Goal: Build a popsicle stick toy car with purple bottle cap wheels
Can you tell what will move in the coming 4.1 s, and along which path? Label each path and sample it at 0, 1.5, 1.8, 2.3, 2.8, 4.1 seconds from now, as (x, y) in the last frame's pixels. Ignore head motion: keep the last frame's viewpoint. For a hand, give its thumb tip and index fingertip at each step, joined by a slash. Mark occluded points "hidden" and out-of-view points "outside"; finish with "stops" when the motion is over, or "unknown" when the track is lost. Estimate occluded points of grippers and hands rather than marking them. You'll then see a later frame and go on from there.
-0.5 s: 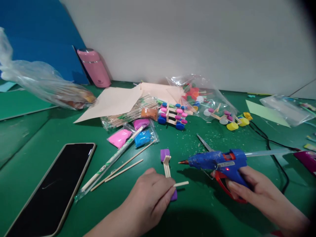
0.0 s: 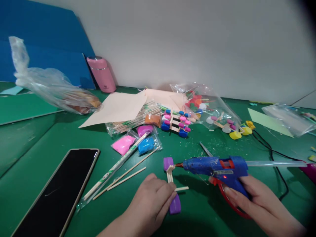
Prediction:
right hand: (225, 189)/(217, 182) (224, 191)/(220, 189) (223, 191)/(217, 189) (223, 191)/(220, 192) (226, 189)/(221, 189) (225, 186)/(227, 194)

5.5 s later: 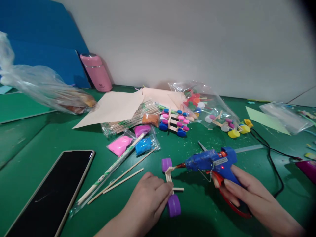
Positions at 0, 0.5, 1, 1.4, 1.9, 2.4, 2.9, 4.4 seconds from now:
blue hot glue gun: (216, 165) (240, 148) (225, 147) (229, 149) stops
short wooden stick: (175, 189) (175, 188) (182, 195) (179, 192) (174, 181) (173, 166) stops
left hand: (170, 191)/(176, 191) (169, 192)/(176, 192) (174, 199)/(182, 199) (170, 200)/(179, 199) (169, 189)/(175, 190) (166, 168)/(170, 171) stops
right hand: (222, 179)/(216, 185) (243, 162)/(236, 159) (234, 154)/(232, 153) (244, 159)/(239, 155) (187, 177)/(183, 181) (184, 162)/(181, 168) (184, 164)/(182, 171) (183, 165)/(179, 168)

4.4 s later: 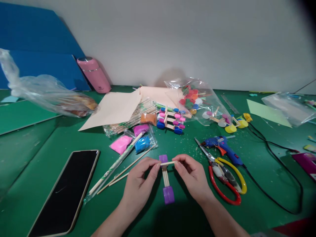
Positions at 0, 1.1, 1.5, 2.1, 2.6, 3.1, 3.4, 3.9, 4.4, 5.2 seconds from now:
left hand: (160, 166)/(163, 167) (167, 168)/(170, 166) (167, 167)/(171, 165) (167, 168)/(172, 166) (167, 168)/(171, 166) (167, 167)/(173, 166) (167, 167)/(172, 166) (168, 169)/(171, 166) (158, 166)/(164, 162) (165, 170)/(168, 161)
right hand: (176, 162)/(173, 164) (174, 163)/(172, 166) (174, 162)/(173, 167) (175, 162)/(172, 167) (175, 162)/(172, 167) (175, 162)/(173, 167) (175, 161)/(172, 166) (175, 164)/(172, 159) (176, 177)/(170, 181) (179, 169)/(177, 158)

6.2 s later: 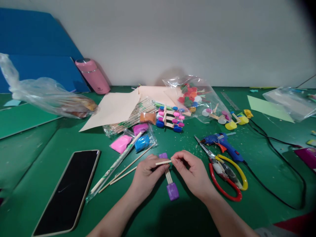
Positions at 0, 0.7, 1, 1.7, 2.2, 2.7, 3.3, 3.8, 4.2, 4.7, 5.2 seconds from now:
left hand: (168, 164)/(174, 161) (168, 165)/(175, 165) (168, 165)/(174, 164) (168, 168)/(170, 160) (155, 162)/(162, 158) (160, 163)/(164, 160) (162, 163)/(167, 165) stops
right hand: (174, 160)/(171, 164) (174, 159)/(172, 165) (174, 159)/(172, 165) (175, 163)/(173, 157) (171, 175)/(175, 185) (169, 169)/(170, 161) (165, 166)/(161, 166) (165, 166)/(162, 167) (168, 170)/(165, 158) (172, 162)/(165, 162) (172, 162)/(165, 163)

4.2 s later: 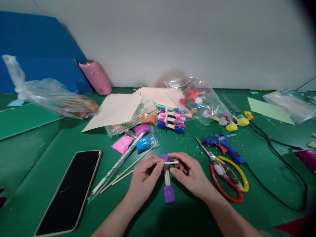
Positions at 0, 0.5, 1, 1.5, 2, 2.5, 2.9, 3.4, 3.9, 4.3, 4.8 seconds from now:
left hand: (164, 164)/(169, 166) (164, 164)/(169, 166) (164, 164)/(169, 168) (164, 164)/(169, 168) (164, 164)/(169, 169) (158, 164)/(165, 161) (158, 163)/(164, 162) (161, 165)/(165, 165) stops
right hand: (170, 170)/(167, 159) (174, 162)/(166, 163) (174, 162)/(166, 163) (174, 163)/(167, 163) (174, 163)/(167, 164) (181, 158)/(174, 155) (182, 158)/(175, 159) (174, 163)/(173, 163) (174, 163)/(172, 166) stops

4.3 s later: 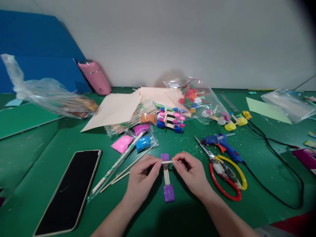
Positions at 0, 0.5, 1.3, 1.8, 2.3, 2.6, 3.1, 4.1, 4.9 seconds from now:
left hand: (161, 165)/(165, 165) (162, 164)/(166, 164) (156, 162)/(162, 160) (157, 161)/(159, 172) (160, 163)/(160, 173) (160, 163)/(161, 173) (160, 163)/(161, 172) (151, 160)/(158, 166) (145, 180)/(148, 182)
right hand: (174, 161)/(172, 165) (173, 162)/(172, 165) (180, 158)/(174, 155) (179, 159)/(176, 165) (175, 160)/(176, 166) (175, 161)/(176, 166) (175, 161)/(176, 167) (187, 155)/(178, 162) (191, 153)/(186, 155)

